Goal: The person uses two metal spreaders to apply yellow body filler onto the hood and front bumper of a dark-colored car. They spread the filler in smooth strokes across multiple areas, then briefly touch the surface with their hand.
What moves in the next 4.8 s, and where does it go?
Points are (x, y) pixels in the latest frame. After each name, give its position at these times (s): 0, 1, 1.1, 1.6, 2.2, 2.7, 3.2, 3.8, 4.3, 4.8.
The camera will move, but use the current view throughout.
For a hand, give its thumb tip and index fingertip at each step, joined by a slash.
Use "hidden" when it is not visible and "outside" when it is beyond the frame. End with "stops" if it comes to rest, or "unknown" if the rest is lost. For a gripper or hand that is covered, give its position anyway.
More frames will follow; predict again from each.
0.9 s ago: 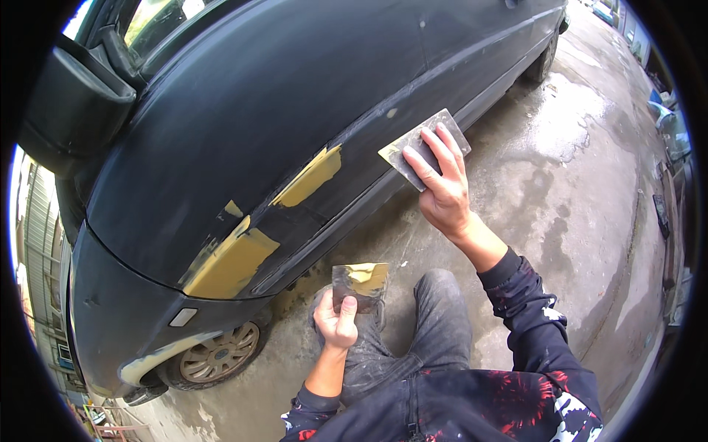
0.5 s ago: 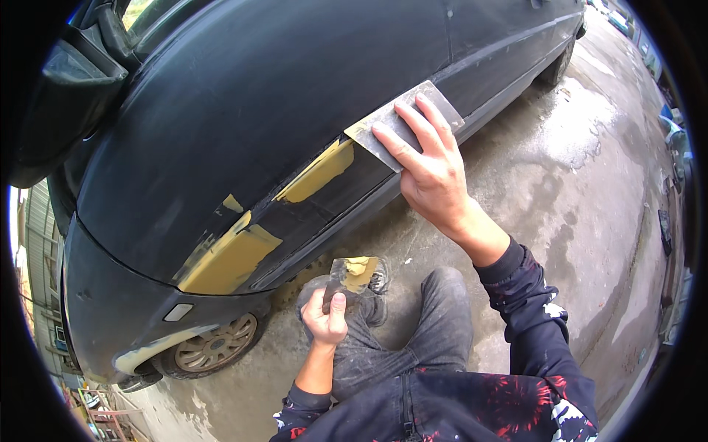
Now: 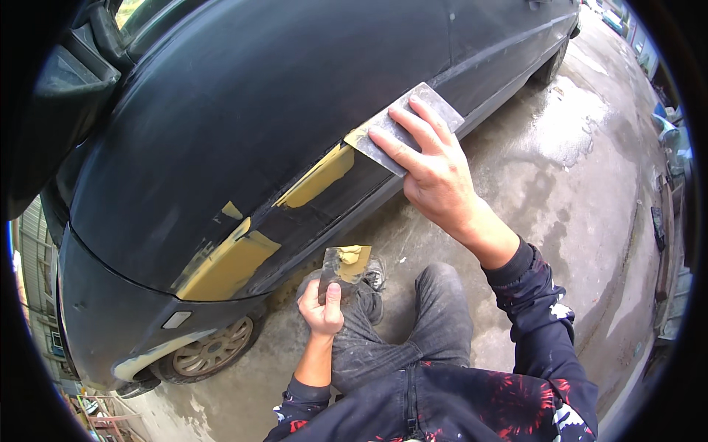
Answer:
wide metal spreader: (404, 128) (391, 150) (386, 150) (380, 155) (346, 187) (333, 190) (308, 207) (299, 215) (304, 215) (299, 212)
small metal spreader with yellow filler: (344, 273) (344, 271) (345, 270) (347, 270) (329, 279) (321, 282) (305, 290) stops
left hand: (333, 283)/(333, 279) (335, 282)/(334, 279) (336, 282)/(334, 277) (337, 282)/(335, 279) (320, 294)/(322, 288) (313, 296)/(316, 292) (301, 302)/(300, 293) stops
right hand: (412, 158)/(376, 135) (402, 183)/(359, 148) (395, 178)/(360, 147) (393, 186)/(351, 157) (366, 206)/(334, 189) (349, 212)/(310, 194) (328, 229)/(284, 211) (311, 233)/(271, 214) (312, 235)/(276, 215) (312, 228)/(267, 209)

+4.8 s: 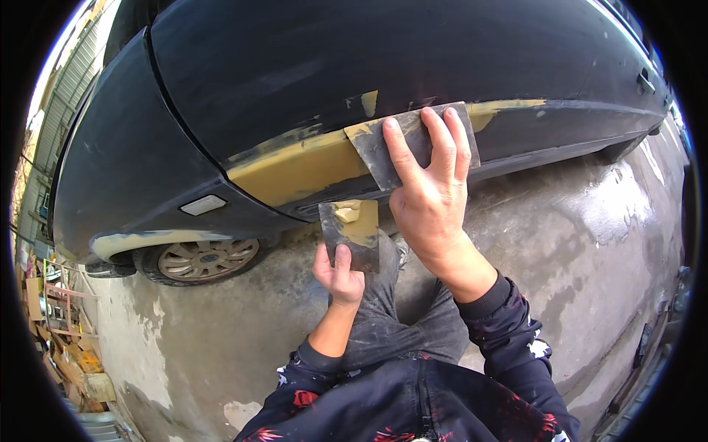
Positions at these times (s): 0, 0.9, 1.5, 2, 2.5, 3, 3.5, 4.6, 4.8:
wide metal spreader: (413, 146) (432, 160) (514, 215) (515, 220) (548, 180) (535, 134) (535, 131) (534, 128) (528, 143)
small metal spreader with yellow filler: (350, 233) (349, 233) (406, 217) (460, 211) (426, 204) (421, 216) stops
left hand: (341, 245)/(343, 230) (339, 245)/(341, 232) (392, 229)/(396, 225) (447, 219)/(452, 211) (414, 219)/(419, 211) (407, 227)/(411, 221) stops
right hand: (412, 169)/(389, 126) (429, 185)/(407, 142) (513, 224)/(516, 205) (499, 247)/(496, 219) (537, 203)/(534, 170) (525, 152)/(520, 127) (524, 152)/(520, 124) (525, 155)/(520, 116) (520, 167)/(516, 132)

